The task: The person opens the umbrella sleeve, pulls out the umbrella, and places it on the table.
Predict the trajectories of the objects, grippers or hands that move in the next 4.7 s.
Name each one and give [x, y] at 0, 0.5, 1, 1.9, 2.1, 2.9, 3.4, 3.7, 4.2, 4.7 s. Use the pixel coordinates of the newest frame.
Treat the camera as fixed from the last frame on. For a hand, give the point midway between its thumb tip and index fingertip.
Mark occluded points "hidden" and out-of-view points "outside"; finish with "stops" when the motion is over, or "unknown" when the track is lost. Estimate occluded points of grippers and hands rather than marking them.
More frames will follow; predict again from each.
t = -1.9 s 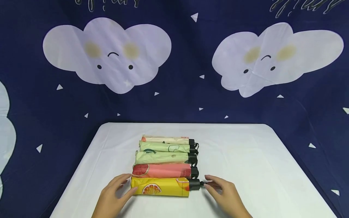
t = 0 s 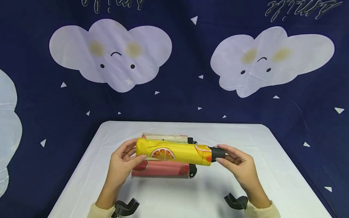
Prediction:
yellow orange-print umbrella sleeve: [173, 152] [175, 165] [174, 167] [164, 167] [160, 168] [138, 173] [136, 185] [139, 189] [144, 194] [143, 195]
black and yellow folded umbrella: [218, 154] [217, 165] [218, 167] [213, 167] [213, 167] [209, 172] [215, 183] [220, 191] [220, 194] [220, 196]
left hand: [143, 149] [153, 161] [153, 166] [142, 166] [138, 166] [115, 172] [115, 181] [120, 185] [126, 189] [125, 189]
right hand: [218, 154] [214, 164] [215, 166] [217, 164] [220, 165] [239, 171] [249, 184] [253, 191] [249, 194] [252, 194]

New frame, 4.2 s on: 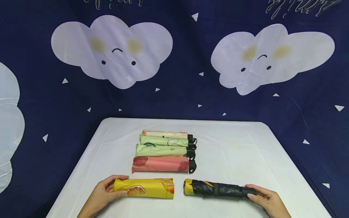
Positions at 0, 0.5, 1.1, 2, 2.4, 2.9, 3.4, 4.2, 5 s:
pink watermelon-print umbrella sleeve: [161, 164] [161, 164] [161, 164] [161, 162] [160, 162] [162, 154] [168, 152] [174, 171] [173, 166]
black and pink folded umbrella: [193, 165] [193, 165] [193, 165] [192, 164] [191, 164] [198, 153] [216, 155] [219, 173] [218, 167]
left hand: [126, 184] [125, 184] [136, 156] [139, 161] [136, 161] [136, 152] [132, 148] [147, 170] [146, 166]
right hand: [248, 190] [251, 190] [200, 158] [194, 165] [193, 164] [201, 154] [217, 155] [216, 172] [215, 167]

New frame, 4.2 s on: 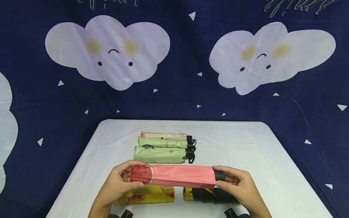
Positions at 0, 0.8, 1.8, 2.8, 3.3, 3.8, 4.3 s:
pink watermelon-print umbrella sleeve: [172, 175] [172, 170] [153, 163] [137, 164] [140, 170] [148, 174] [151, 172]
black and pink folded umbrella: [219, 176] [217, 168] [213, 164] [219, 168] [218, 174] [216, 180] [206, 174]
left hand: [145, 174] [143, 170] [124, 162] [112, 163] [119, 168] [125, 173] [124, 168]
right hand: [216, 175] [215, 169] [233, 164] [256, 172] [250, 176] [247, 181] [244, 181]

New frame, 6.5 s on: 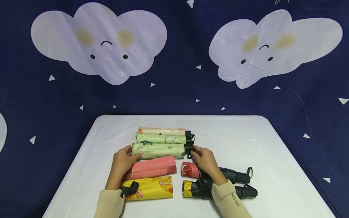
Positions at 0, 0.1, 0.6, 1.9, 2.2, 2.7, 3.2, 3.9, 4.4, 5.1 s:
light green avocado-print umbrella sleeve: [159, 151] [159, 151] [159, 151] [161, 138] [166, 137] [170, 150] [171, 150] [167, 147] [156, 146] [143, 145]
black and green striped folded umbrella: [189, 149] [189, 149] [189, 149] [198, 136] [209, 136] [216, 148] [216, 151] [211, 148] [210, 147] [208, 146]
left hand: [136, 149] [136, 150] [137, 150] [135, 137] [138, 136] [145, 150] [146, 151] [143, 149] [133, 146] [120, 146]
right hand: [192, 148] [192, 148] [192, 149] [201, 135] [208, 133] [212, 147] [211, 149] [211, 145] [218, 143] [231, 143]

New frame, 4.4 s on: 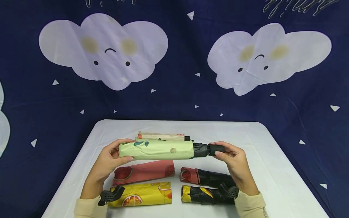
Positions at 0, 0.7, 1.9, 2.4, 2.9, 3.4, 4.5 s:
light green avocado-print umbrella sleeve: [156, 150] [144, 149] [148, 160] [149, 160] stops
black and green striped folded umbrella: [209, 150] [208, 147] [211, 163] [208, 164] [202, 164] stops
left hand: [133, 150] [120, 150] [130, 160] [132, 160] [128, 154] [134, 139] [139, 141]
right hand: [216, 148] [229, 148] [240, 165] [236, 168] [241, 160] [201, 144] [189, 147]

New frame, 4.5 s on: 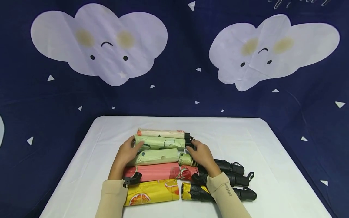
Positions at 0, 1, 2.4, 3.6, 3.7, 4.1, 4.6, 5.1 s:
light green outline-print umbrella sleeve: [160, 143] [161, 141] [172, 138] [169, 141] [168, 140] [164, 139] [162, 138] [157, 138]
black and light green folded umbrella: [189, 144] [189, 141] [214, 135] [211, 142] [211, 141] [212, 141] [216, 140] [216, 140]
left hand: [138, 138] [137, 137] [146, 139] [147, 141] [146, 140] [142, 139] [138, 140] [132, 140]
right hand: [189, 144] [190, 141] [215, 134] [211, 140] [213, 140] [220, 140] [229, 140] [239, 141]

